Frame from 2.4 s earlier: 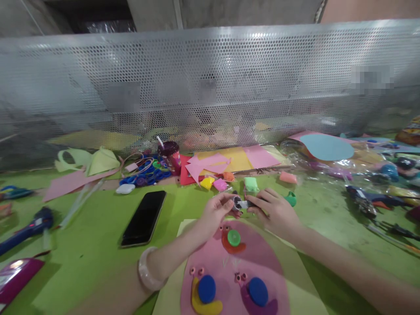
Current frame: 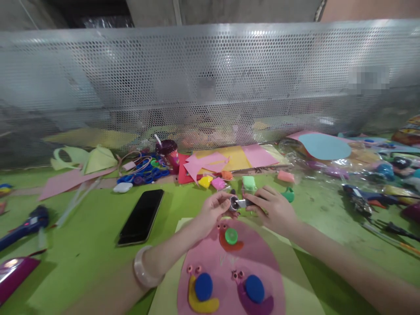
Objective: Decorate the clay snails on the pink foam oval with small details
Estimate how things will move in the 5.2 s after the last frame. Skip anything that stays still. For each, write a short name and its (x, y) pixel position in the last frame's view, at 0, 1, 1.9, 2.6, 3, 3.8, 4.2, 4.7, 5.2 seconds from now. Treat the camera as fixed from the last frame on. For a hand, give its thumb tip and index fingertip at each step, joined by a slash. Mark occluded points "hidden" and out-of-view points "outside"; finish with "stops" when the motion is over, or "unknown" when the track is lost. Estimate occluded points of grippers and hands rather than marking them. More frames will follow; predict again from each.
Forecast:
green utility knife: (270, 199) hidden (303, 210) stops
small packet of dark gray clay: (234, 203) (234, 201) (242, 210) (240, 207) (228, 199) (207, 189) (208, 189) (218, 189) (231, 198)
left hand: (234, 201)/(233, 199) (233, 199)/(234, 194) (245, 211)/(237, 206) (241, 206)/(238, 203) (230, 198)/(230, 196) (209, 183)/(209, 181) (209, 183)/(209, 181) (218, 187)/(218, 185) (232, 198)/(233, 193)
right hand: (249, 203)/(244, 197) (276, 191)/(282, 197) (248, 207)/(246, 208) (249, 200)/(242, 198) (256, 192)/(253, 195) (243, 193)/(242, 191) (233, 192)/(232, 190) (249, 189)/(248, 192) (239, 197)/(236, 196)

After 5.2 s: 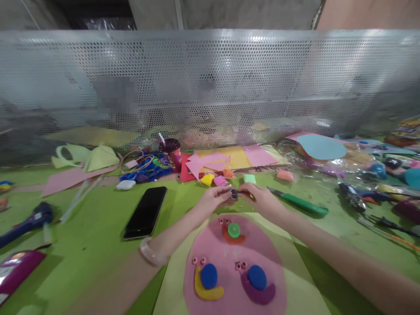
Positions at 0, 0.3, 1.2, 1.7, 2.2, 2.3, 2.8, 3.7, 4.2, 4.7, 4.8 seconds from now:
left hand: (235, 193)/(235, 189) (236, 196)/(238, 192) (234, 193)/(236, 189) (232, 192)/(233, 190) (231, 204)/(236, 192) (230, 204)/(235, 189) (217, 194)/(218, 192) (240, 199)/(236, 201) (229, 190)/(230, 191) (232, 196)/(231, 197) (231, 197)/(234, 198)
right hand: (241, 193)/(238, 192) (240, 193)/(236, 193) (246, 199)/(235, 194) (240, 201)/(230, 195) (253, 186)/(248, 186) (251, 187)/(247, 188) (247, 192)/(245, 194) (242, 199)/(239, 202) (254, 188)/(250, 192) (250, 196)/(248, 199) (249, 198)/(248, 201)

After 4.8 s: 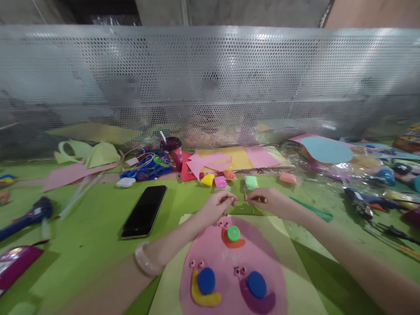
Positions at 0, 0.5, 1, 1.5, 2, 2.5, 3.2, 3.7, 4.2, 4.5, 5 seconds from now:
left hand: (232, 199)/(236, 200) (228, 198)/(234, 201) (229, 200)/(234, 201) (232, 196)/(236, 194) (239, 196)/(241, 196) (226, 191)/(229, 188) (228, 193)/(232, 190) (229, 194)/(233, 191) stops
right hand: (251, 201)/(249, 203) (259, 201)/(249, 200) (259, 198)/(251, 201) (252, 199)/(251, 204) (240, 200)/(236, 204) (248, 212)/(246, 211) (250, 220)/(248, 221) (251, 216)/(246, 208) (249, 217)/(245, 214) (247, 209)/(244, 210) (246, 209)/(248, 212)

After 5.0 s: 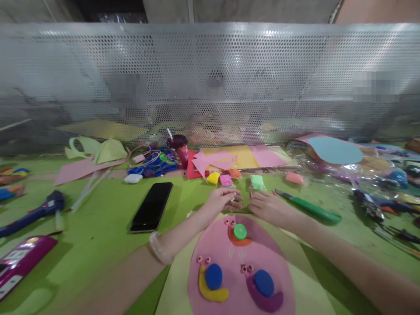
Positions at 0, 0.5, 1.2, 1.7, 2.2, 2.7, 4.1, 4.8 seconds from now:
right hand: (251, 208)/(253, 211) outside/(244, 313) (247, 308)/(245, 306) (252, 306)/(245, 299) outside/(243, 296) outside/(243, 298) (242, 301)/(232, 269) (248, 308)/(241, 293)

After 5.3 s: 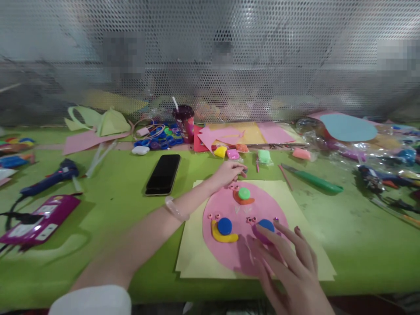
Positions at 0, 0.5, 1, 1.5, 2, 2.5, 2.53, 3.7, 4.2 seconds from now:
thin pink sculpting stick: (285, 178) (285, 178) (285, 171) (322, 204) (306, 225) (276, 225) (276, 226) (281, 246) (281, 252)
left hand: (242, 169)/(248, 170) (255, 187)/(258, 191) (246, 263)/(240, 261) (246, 257)/(248, 251) (234, 248)/(244, 240) (238, 241)/(242, 242) (238, 242)/(242, 242) (239, 242)/(246, 238) (240, 242)/(247, 239)
right hand: (263, 259)/(251, 240) (271, 267)/(257, 250) (290, 173)/(285, 171) (323, 207)/(312, 180) (282, 217)/(268, 207) (265, 222)/(268, 234) (266, 222)/(269, 234) (268, 238)/(268, 247) (266, 244)/(261, 251)

